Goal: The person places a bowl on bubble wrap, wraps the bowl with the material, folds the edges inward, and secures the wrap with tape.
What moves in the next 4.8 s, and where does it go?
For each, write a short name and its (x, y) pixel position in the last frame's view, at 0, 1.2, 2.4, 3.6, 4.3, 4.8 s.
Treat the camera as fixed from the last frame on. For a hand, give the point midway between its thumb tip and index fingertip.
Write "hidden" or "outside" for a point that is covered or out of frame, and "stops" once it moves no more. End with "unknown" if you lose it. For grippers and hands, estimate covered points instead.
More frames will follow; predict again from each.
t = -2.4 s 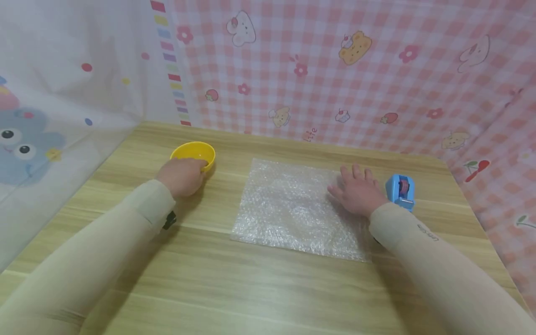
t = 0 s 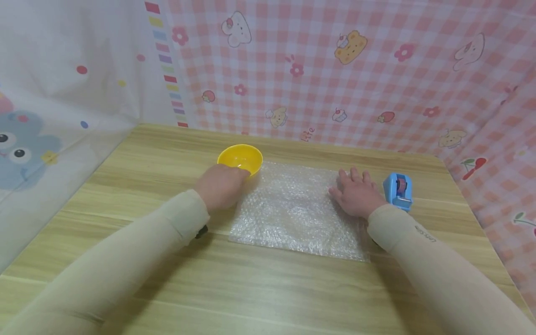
yellow plastic bowl: (240, 160) (287, 178) (304, 188) stops
left hand: (243, 184) (286, 203) (300, 212) stops

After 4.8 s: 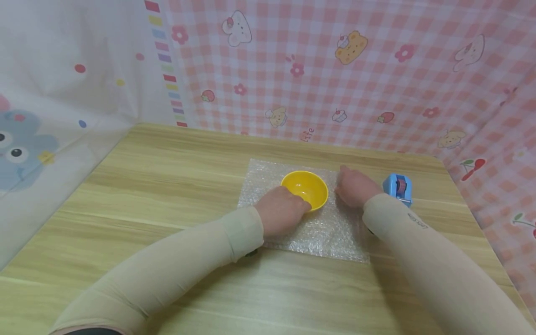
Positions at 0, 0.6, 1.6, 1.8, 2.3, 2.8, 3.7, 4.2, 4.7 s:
left hand: (299, 214) (299, 214) (299, 215) (299, 215) (300, 215) (300, 215) (301, 213) (301, 213) (298, 201)
right hand: (335, 179) (335, 171) (332, 169) (329, 172) (324, 171) (317, 172) (306, 178) (303, 185) (303, 187)

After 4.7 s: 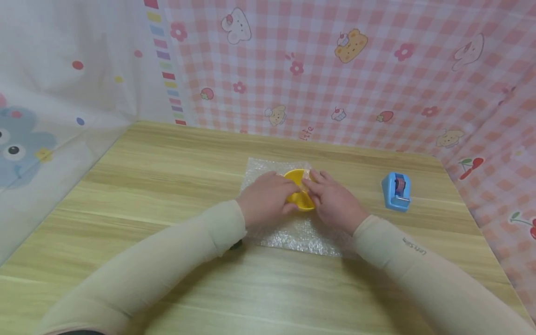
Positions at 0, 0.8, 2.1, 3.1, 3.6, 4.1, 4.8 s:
clear bubble wrap sheet: (299, 216) (295, 215) (288, 213) stops
left hand: (297, 199) (289, 191) (249, 170) (250, 174) (253, 179) (260, 169) (259, 161)

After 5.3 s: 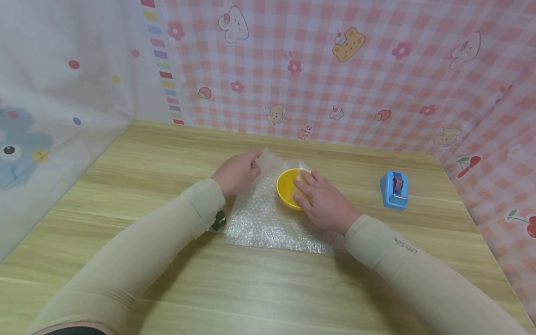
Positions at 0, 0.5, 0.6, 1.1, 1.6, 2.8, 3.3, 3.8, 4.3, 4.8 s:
left hand: (261, 160) (267, 164) (268, 166) (274, 171) (281, 175) (286, 188) (286, 186) (286, 186) (293, 183) (297, 186)

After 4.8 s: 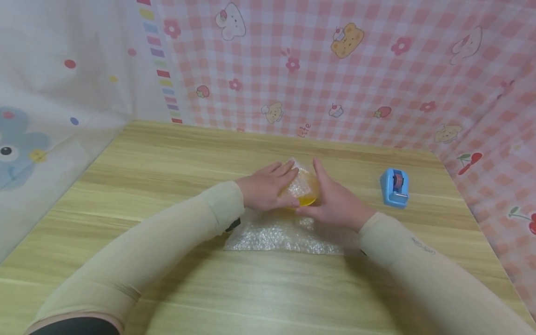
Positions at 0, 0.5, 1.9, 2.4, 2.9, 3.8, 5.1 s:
right hand: (301, 182) (303, 193) (304, 201) unknown

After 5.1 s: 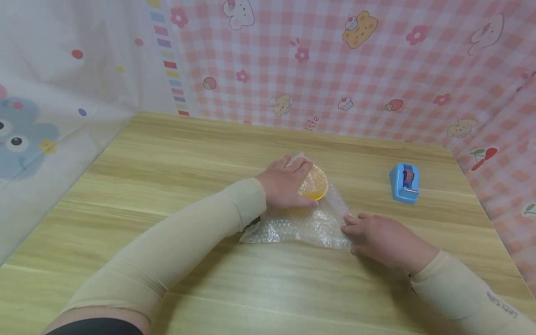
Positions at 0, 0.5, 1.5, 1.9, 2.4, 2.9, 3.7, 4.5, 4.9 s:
right hand: (340, 237) (340, 232) (345, 224) (349, 225) (349, 216) (352, 215) (345, 202) (332, 191) (327, 189)

